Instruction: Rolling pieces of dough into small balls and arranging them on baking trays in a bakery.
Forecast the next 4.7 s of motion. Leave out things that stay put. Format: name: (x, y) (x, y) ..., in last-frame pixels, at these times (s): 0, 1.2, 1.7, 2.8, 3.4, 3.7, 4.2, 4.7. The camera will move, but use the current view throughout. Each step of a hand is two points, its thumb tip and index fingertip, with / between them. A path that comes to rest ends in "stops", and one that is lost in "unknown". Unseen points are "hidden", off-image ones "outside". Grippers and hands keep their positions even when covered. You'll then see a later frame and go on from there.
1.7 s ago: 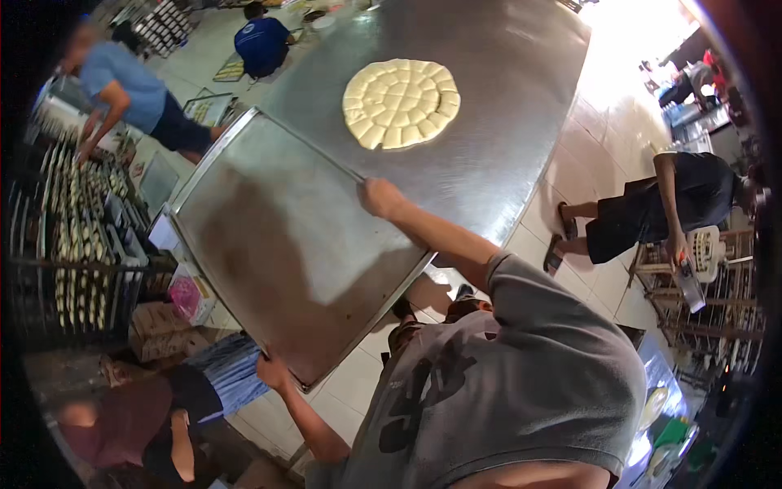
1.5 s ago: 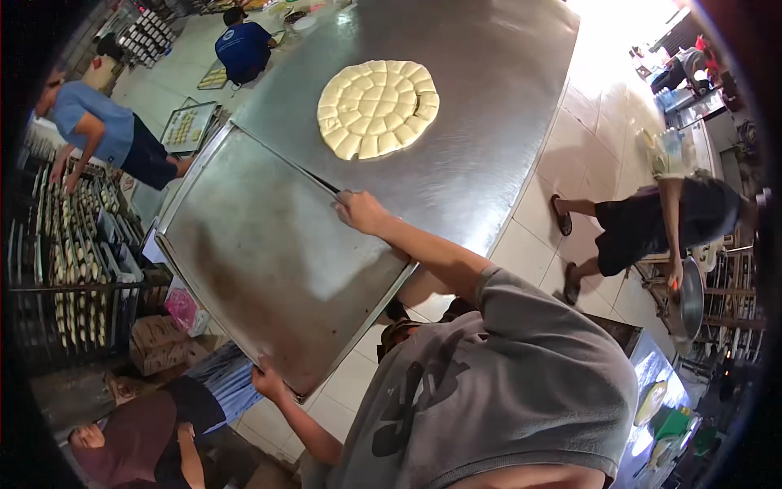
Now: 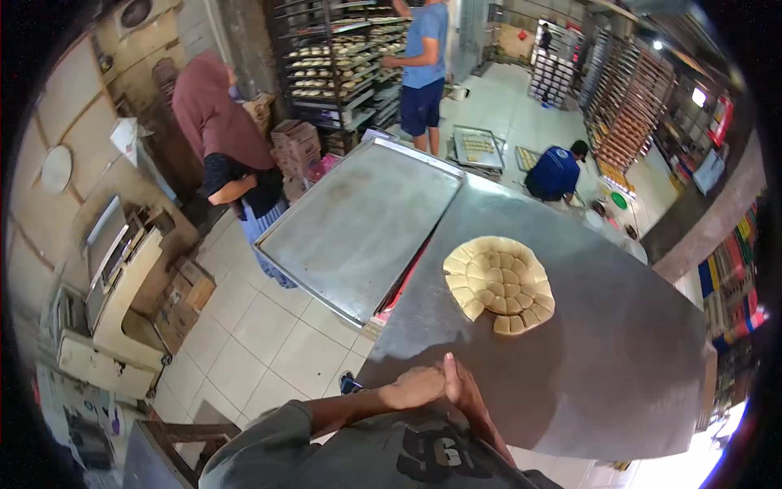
dough ball: hidden (391, 382) (430, 363) (463, 351) stops
dough ball: hidden (497, 421) (499, 378) (483, 362) stops
dough ball: hidden hidden hidden hidden hidden hidden (396, 370) (380, 335)
dough ball: hidden hidden hidden hidden hidden hidden (495, 403) (538, 383)
left hand: (454, 390)/(444, 387) (405, 382)/(399, 376) (409, 378)/(408, 366) (433, 428)/(435, 400) (455, 404)/(454, 398) (421, 394)/(423, 390) (404, 360)/(402, 351) (392, 346)/(386, 344)
right hand: (446, 367)/(436, 370) (482, 416)/(489, 415) (476, 397)/(487, 390) (446, 421)/(442, 399) (457, 394)/(447, 404) (498, 401)/(491, 398) (486, 399)/(496, 392) (515, 383)/(519, 387)

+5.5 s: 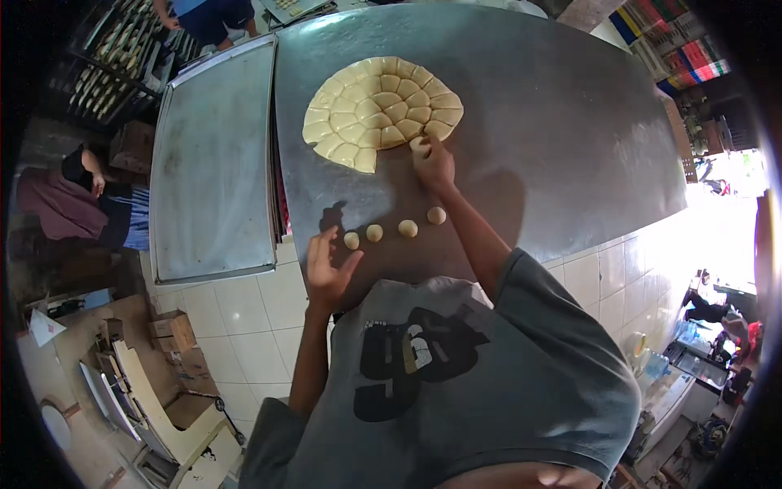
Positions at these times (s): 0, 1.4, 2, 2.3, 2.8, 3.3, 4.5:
dough ball: (374, 232) (374, 232) (374, 232) (374, 232) (383, 246) (268, 283) (179, 288)
dough ball: (408, 229) (408, 229) (408, 229) (408, 229) (405, 249) (309, 264) (211, 286)
dough ball: (352, 241) (352, 241) (352, 241) (352, 241) (378, 239) hidden (172, 295)
dough ball: (436, 215) (436, 215) (436, 215) (436, 215) (437, 233) hidden (223, 284)
dough ball: hidden (355, 296) (332, 284) (331, 295) (362, 238) hidden (165, 299)
dough ball: (420, 147) (493, 240) (499, 220) (497, 242) hidden hidden (235, 278)
left hand: (362, 258)/(334, 227) (355, 287)/(348, 283) (339, 272)/(332, 273) (337, 295)/(323, 280) (396, 255)/(387, 228) (341, 273)/(332, 256) (424, 264)/(420, 244)
right hand: (412, 161)/(420, 149) (492, 226)/(499, 217) (489, 214)/(498, 211) (490, 239)/(497, 226) (446, 238)/(437, 212) (412, 242)/(405, 230) (427, 253)/(432, 249)

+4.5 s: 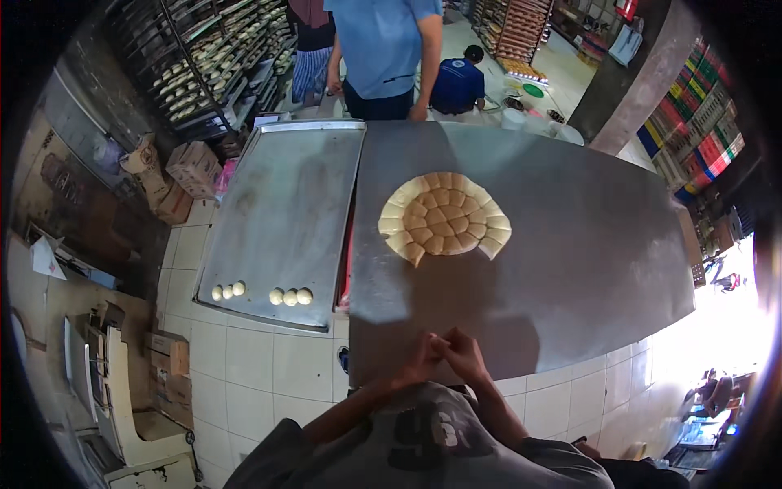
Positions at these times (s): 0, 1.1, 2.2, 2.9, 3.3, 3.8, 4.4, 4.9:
dough ball: hidden (369, 312) (411, 320) stops
dough ball: hidden (484, 333) (441, 319) stops
dough ball: hidden hidden hidden hidden hidden (368, 359) (381, 354) (378, 327)
dough ball: hidden hidden hidden hidden hidden (482, 356) (485, 348) (461, 317)
left hand: (437, 350)/(437, 332) (376, 323)/(371, 309) (398, 352)/(383, 323) (419, 381)/(411, 375) (382, 393)/(379, 383) (362, 346)/(358, 345) (377, 346)/(371, 344) (370, 350)/(353, 327)
right hand: (441, 342)/(445, 340) (469, 331)/(473, 328) (468, 257)/(474, 252) (406, 357)/(406, 356) (463, 380)/(463, 391) (475, 346)/(483, 341) (480, 335)/(490, 329) (473, 283)/(484, 270)

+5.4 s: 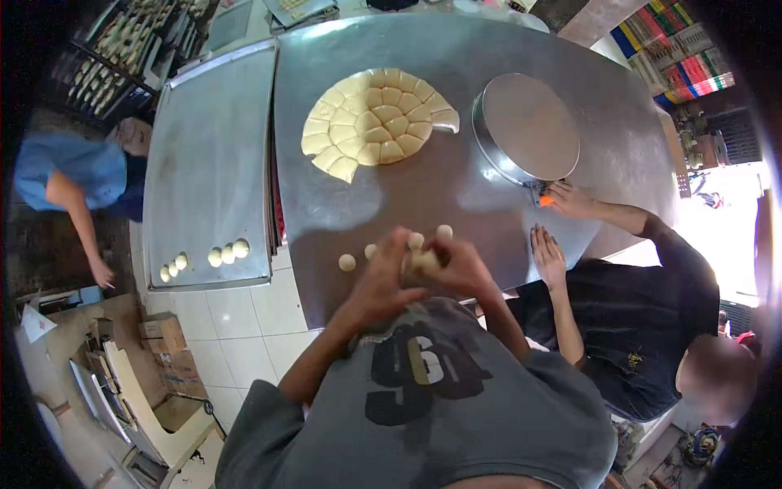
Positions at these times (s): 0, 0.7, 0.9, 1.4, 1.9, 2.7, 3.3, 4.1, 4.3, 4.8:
dough ball: (371, 252) (371, 252) (371, 252) (371, 252) (371, 252) (360, 248) (177, 230) stops
dough ball: (415, 241) (415, 241) (415, 241) (415, 241) (415, 241) (389, 242) (204, 221) (219, 223) stops
dough ball: (347, 263) (347, 263) (347, 263) (347, 263) (347, 263) (208, 241) (169, 234) stops
dough ball: (445, 232) (445, 232) (445, 232) (445, 232) (445, 232) (407, 235) (322, 227) (229, 219) stops
dough ball: hidden hidden hidden (347, 268) (289, 275) hidden hidden (168, 238) stops
dough ball: hidden hidden hidden (488, 220) (486, 219) hidden hidden (240, 214) stops
left hand: (421, 274)/(411, 240) (401, 277)/(397, 268) (388, 292)/(393, 280) (344, 250)/(340, 252) (310, 264)/(304, 266) (378, 246)/(380, 237) (197, 244)/(189, 221) (379, 265)/(370, 231) (399, 282)/(393, 265) (388, 277)/(390, 267)
right hand: (430, 260)/(432, 249) (400, 268)/(409, 281) (452, 287)/(441, 294) (485, 202)/(492, 194) (482, 203)/(490, 202) (432, 235)/(418, 218) (249, 225)/(247, 212) (395, 250)/(399, 247) (399, 270)/(403, 266) (387, 260)/(386, 276)

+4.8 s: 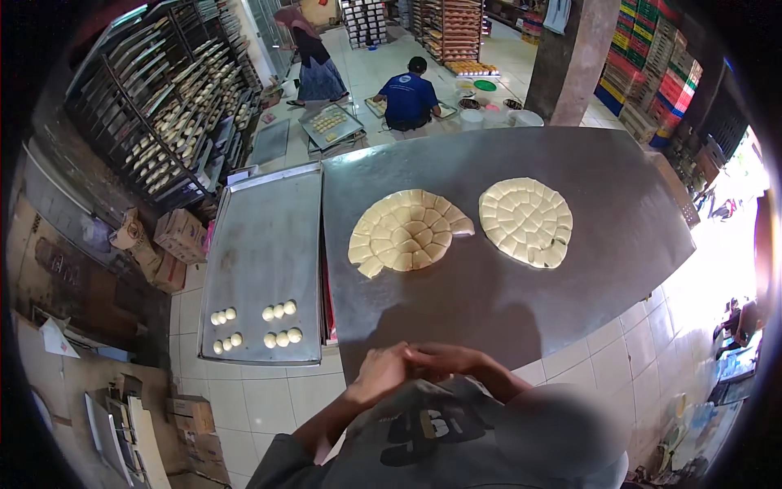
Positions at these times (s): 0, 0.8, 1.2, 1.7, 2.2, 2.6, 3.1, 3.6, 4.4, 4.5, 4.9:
dough ball: hidden (380, 337) (369, 356) (358, 335) (368, 332) stops
dough ball: hidden (449, 327) (460, 342) (437, 312) (411, 315) stops
dough ball: hidden hidden hidden hidden hidden hidden hidden hidden (324, 316) (341, 298) (346, 338)
dough ball: hidden hidden hidden hidden hidden hidden hidden hidden (476, 298) (460, 281) (395, 295)
left hand: (411, 369)/(412, 361) (398, 340)/(394, 333) (387, 343)/(382, 344) (390, 361)/(381, 350) (367, 358)/(356, 351) (419, 336)/(412, 325) (403, 364)/(393, 358) (373, 375)/(368, 357) (352, 316)/(350, 318) (358, 304)/(355, 307) (375, 367)/(365, 356)
right hand: (407, 349)/(408, 366) (445, 339)/(449, 329) (460, 333)/(464, 329) (449, 331)/(456, 320) (447, 233)/(458, 231) (452, 323)/(451, 325) (388, 339)/(392, 350) (469, 340)/(468, 341) (491, 294)/(495, 291) (480, 288)/(484, 285) (443, 328)/(447, 315)

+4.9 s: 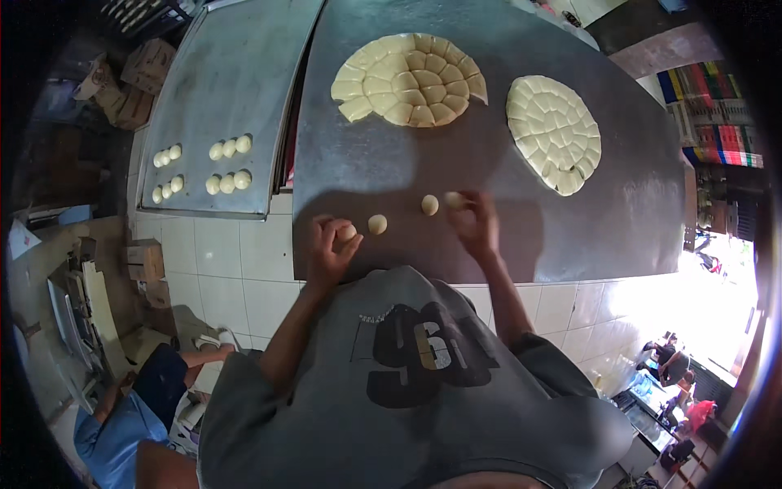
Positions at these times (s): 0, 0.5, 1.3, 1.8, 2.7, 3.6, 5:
dough ball: (378, 224) (378, 224) (378, 224) (378, 224) (378, 224) (378, 224) (233, 97)
dough ball: (430, 204) (430, 204) (430, 204) (430, 204) (430, 204) (430, 204) (283, 91)
dough ball: (346, 232) (341, 236) (341, 236) (341, 236) (341, 236) (341, 236) (222, 103)
dough ball: (453, 199) (418, 189) (418, 189) (418, 189) (418, 189) (418, 189) (289, 74)
dough ball: hidden hidden hidden hidden (341, 162) (363, 188) (215, 129)
dough ball: hidden hidden hidden hidden (518, 201) (474, 197) (317, 107)
left hand: (356, 242)/(347, 226) (332, 252)/(315, 232) (432, 241)/(424, 218) (443, 227)/(421, 220) (362, 154)/(359, 146) (375, 182)/(376, 178) (240, 136)/(238, 123)
right hand: (446, 218)/(456, 206) (467, 94)/(489, 98) (434, 213)/(429, 189) (463, 203)/(449, 196) (501, 186)/(504, 187) (466, 185)/(474, 184) (297, 114)/(300, 97)

